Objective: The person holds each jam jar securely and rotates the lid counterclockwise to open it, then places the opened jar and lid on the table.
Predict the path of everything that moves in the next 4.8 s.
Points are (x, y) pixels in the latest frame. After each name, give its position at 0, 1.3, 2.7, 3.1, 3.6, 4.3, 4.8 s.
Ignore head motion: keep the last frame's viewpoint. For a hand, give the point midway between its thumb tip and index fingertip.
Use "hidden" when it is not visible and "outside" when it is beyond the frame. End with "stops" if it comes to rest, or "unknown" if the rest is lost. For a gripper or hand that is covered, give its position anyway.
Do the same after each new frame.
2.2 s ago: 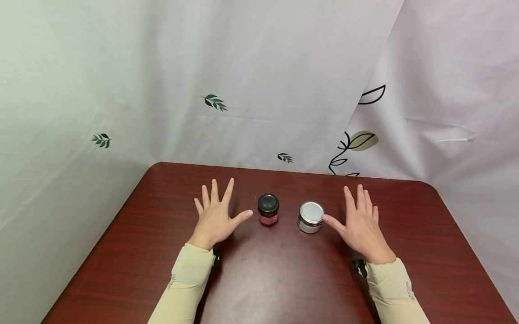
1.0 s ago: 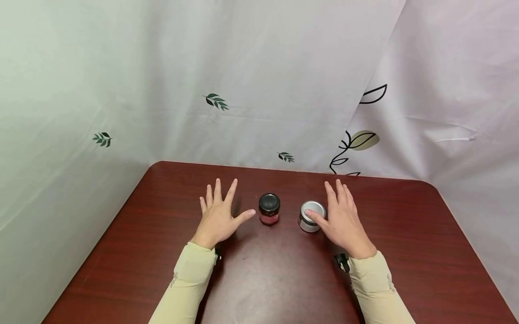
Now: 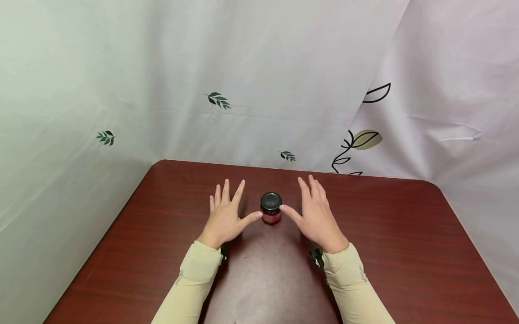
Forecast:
right hand: (288, 194) (269, 197) (263, 201) stops

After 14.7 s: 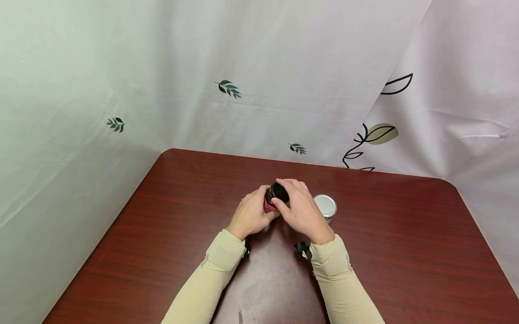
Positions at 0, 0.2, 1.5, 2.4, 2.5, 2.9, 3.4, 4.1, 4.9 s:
small glass jam jar with red label: (272, 199) (273, 199) (270, 197) (267, 195) (267, 195) (265, 194) (264, 194) stops
left hand: (272, 201) (272, 201) (269, 200) (265, 198) (265, 197) (263, 197) (262, 197) stops

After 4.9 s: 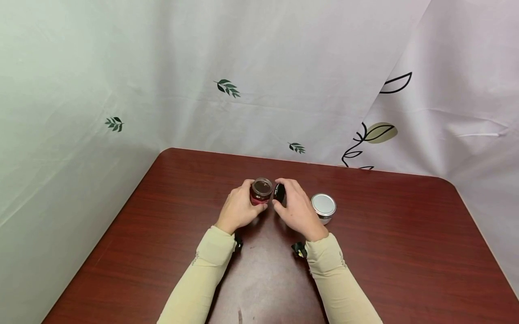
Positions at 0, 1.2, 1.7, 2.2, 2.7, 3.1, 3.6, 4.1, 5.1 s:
black jar lid with white underside: (280, 193) (279, 195) (280, 196) (279, 197) (278, 198) (278, 200) stops

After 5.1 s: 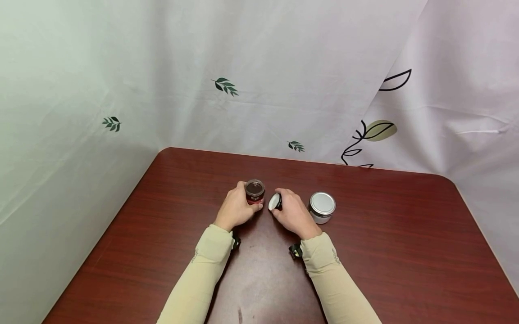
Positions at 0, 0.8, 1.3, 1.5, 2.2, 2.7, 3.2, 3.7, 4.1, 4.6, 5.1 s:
left hand: (251, 197) (251, 197) (251, 198) (251, 198) (250, 198) (251, 199) (251, 198) (250, 192) (249, 188) (248, 184) (248, 183)

